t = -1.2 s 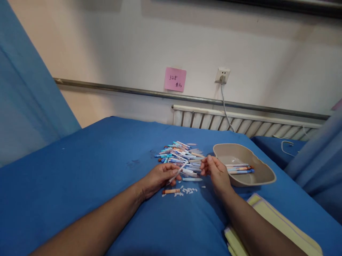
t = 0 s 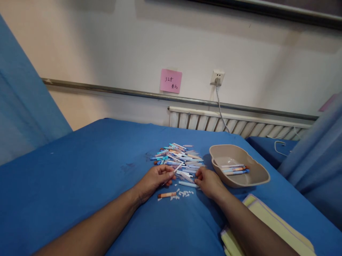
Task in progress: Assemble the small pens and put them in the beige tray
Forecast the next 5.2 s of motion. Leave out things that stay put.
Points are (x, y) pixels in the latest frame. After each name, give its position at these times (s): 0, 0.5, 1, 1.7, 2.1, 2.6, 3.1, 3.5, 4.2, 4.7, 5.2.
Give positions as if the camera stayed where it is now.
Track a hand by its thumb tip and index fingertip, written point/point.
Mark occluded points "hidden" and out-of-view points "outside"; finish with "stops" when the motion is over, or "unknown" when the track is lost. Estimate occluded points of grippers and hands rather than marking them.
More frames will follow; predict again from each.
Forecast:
translucent pink pen barrel: (174, 173) (172, 176) (170, 172) (166, 176) (166, 185) (166, 185) (166, 185) (166, 185) (167, 184) (168, 181) (169, 190)
white pen refill: hidden hidden hidden (195, 163) (195, 165) (193, 167) (191, 168) (191, 168) (189, 170) (189, 171) (186, 178)
left hand: (175, 173)/(175, 174) (177, 174)/(176, 175) (173, 169)/(173, 173) (165, 164)/(166, 168) (162, 166)/(163, 171) (168, 173)/(170, 177) (171, 172)/(169, 174) (170, 172)/(169, 173) (174, 177)/(172, 178) (173, 174)/(176, 175) (175, 184)/(177, 182)
right hand: (196, 181)/(196, 178) (196, 176)/(197, 177) (198, 171)/(197, 173) (206, 159)/(202, 162) (202, 160)/(201, 164) (199, 164)/(198, 167) (197, 164)/(193, 166) (197, 165)/(193, 167) (194, 166)/(191, 168) (195, 166)/(193, 174) (194, 168)/(193, 177)

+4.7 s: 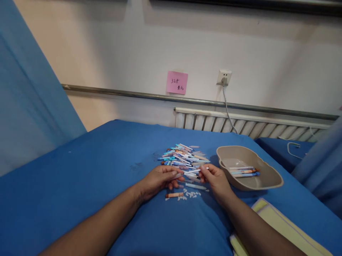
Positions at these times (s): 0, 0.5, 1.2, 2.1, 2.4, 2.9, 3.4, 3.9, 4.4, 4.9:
translucent pink pen barrel: (175, 180) (177, 189) (180, 190) (173, 171) (173, 170) (174, 171) (174, 171) (175, 172) (176, 172) (173, 169)
white pen refill: (196, 171) (193, 177) (185, 186) (176, 164) (176, 165) (177, 164) (177, 164) (179, 165) (180, 167) (177, 163)
orange pen top with brown end: (174, 195) (174, 195) (174, 195) (174, 195) (174, 195) (175, 197) (180, 196) (190, 172) (193, 168) (193, 178)
left hand: (180, 173)/(182, 174) (182, 183)/(184, 182) (185, 186)/(186, 184) (175, 170)/(176, 166) (175, 171)/(176, 167) (176, 170)/(175, 167) (176, 172)/(176, 169) (178, 172)/(177, 170) (179, 174)/(178, 171) (175, 171)/(175, 166)
right hand: (202, 167)/(200, 174) (201, 169)/(200, 177) (191, 179)/(191, 192) (198, 172)/(199, 176) (196, 177)/(195, 180) (184, 199)/(182, 201) (187, 197)/(186, 199) (191, 179)/(188, 169) (195, 177)/(191, 168) (194, 185)/(193, 182)

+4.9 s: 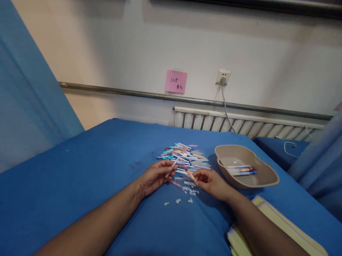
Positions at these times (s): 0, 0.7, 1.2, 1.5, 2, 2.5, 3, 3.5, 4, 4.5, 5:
translucent pink pen barrel: (172, 167) (167, 162) (167, 165) (170, 164) (181, 172) (181, 174) (178, 177) stops
white pen refill: (175, 162) (170, 157) (170, 160) (174, 159) (185, 169) (185, 174) hidden hidden hidden hidden hidden
orange pen top with brown end: (191, 176) (182, 193) (180, 197) stops
pink patterned pen top: (176, 184) (176, 184) (167, 181) (192, 168) (197, 164) (194, 170) (193, 174) stops
left hand: (174, 169)/(173, 164) (169, 163)/(170, 160) (169, 165)/(170, 161) (172, 167)/(173, 163) (182, 175)/(182, 173) (183, 177)/(183, 175) (181, 179)/(183, 177) (180, 180)/(184, 178) (179, 179)/(182, 176) stops
right hand: (192, 183)/(191, 180) (186, 186)/(182, 183) (176, 197)/(174, 183) (190, 172)/(190, 164) (197, 163)/(197, 161) (188, 173)/(191, 171) (188, 177)/(190, 176) (187, 174)/(191, 183) (189, 174)/(190, 175) (190, 175)/(189, 173) (190, 176)/(189, 176)

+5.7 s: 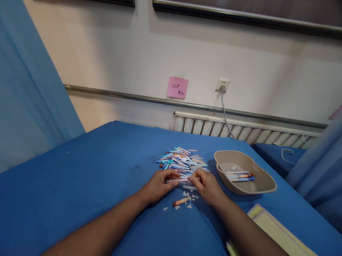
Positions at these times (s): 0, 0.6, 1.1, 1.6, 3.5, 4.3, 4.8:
left hand: (180, 183)/(181, 179) (179, 182)/(181, 178) (180, 180)/(182, 179) (182, 181)/(183, 180) (218, 157)/(218, 157) (172, 179)/(172, 181) (171, 180)/(172, 182)
right hand: (190, 179)/(192, 180) (190, 180)/(190, 176) (189, 178)/(191, 179) (190, 176)/(192, 179) (189, 175)/(186, 172) (199, 171)/(197, 175) (198, 180)/(195, 180)

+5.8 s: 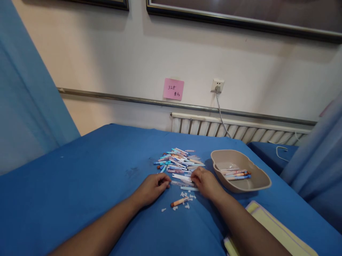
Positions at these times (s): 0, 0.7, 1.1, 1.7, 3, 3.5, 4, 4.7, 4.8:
white pen refill: hidden hidden hidden hidden (186, 174) (201, 166) (205, 161) (201, 165) (199, 166)
left hand: (169, 183)/(171, 185) (170, 184)/(172, 186) (170, 184)/(172, 185) (171, 183)/(173, 184) (184, 191)/(180, 195) (188, 186)/(196, 183) (195, 180)/(196, 183) (179, 180)/(174, 180) (178, 178)/(174, 178)
right hand: (194, 179)/(191, 181) (194, 181)/(193, 183) (195, 181)/(193, 184) (194, 179)/(192, 180) (185, 174)/(185, 180) (198, 166)/(197, 170) (204, 161)/(203, 167) (199, 163)/(198, 167) (196, 165)/(195, 169)

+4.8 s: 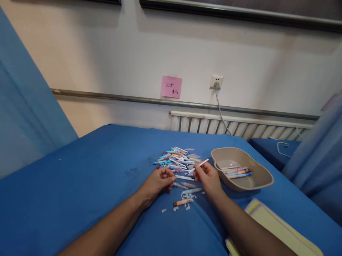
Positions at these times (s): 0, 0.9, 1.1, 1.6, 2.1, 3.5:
white pen refill: (199, 166) (198, 168) (200, 167) (194, 171) (193, 173) (203, 164)
left hand: (178, 179)/(173, 178) (181, 182)/(181, 181) (181, 182)/(181, 181) (182, 183)/(181, 181) (182, 181)/(179, 174) (187, 196)/(189, 194)
right hand: (195, 164)/(195, 168) (195, 169)/(195, 171) (196, 167)/(195, 170) (190, 172)/(190, 174) (186, 174)/(186, 175) (196, 164)/(196, 166)

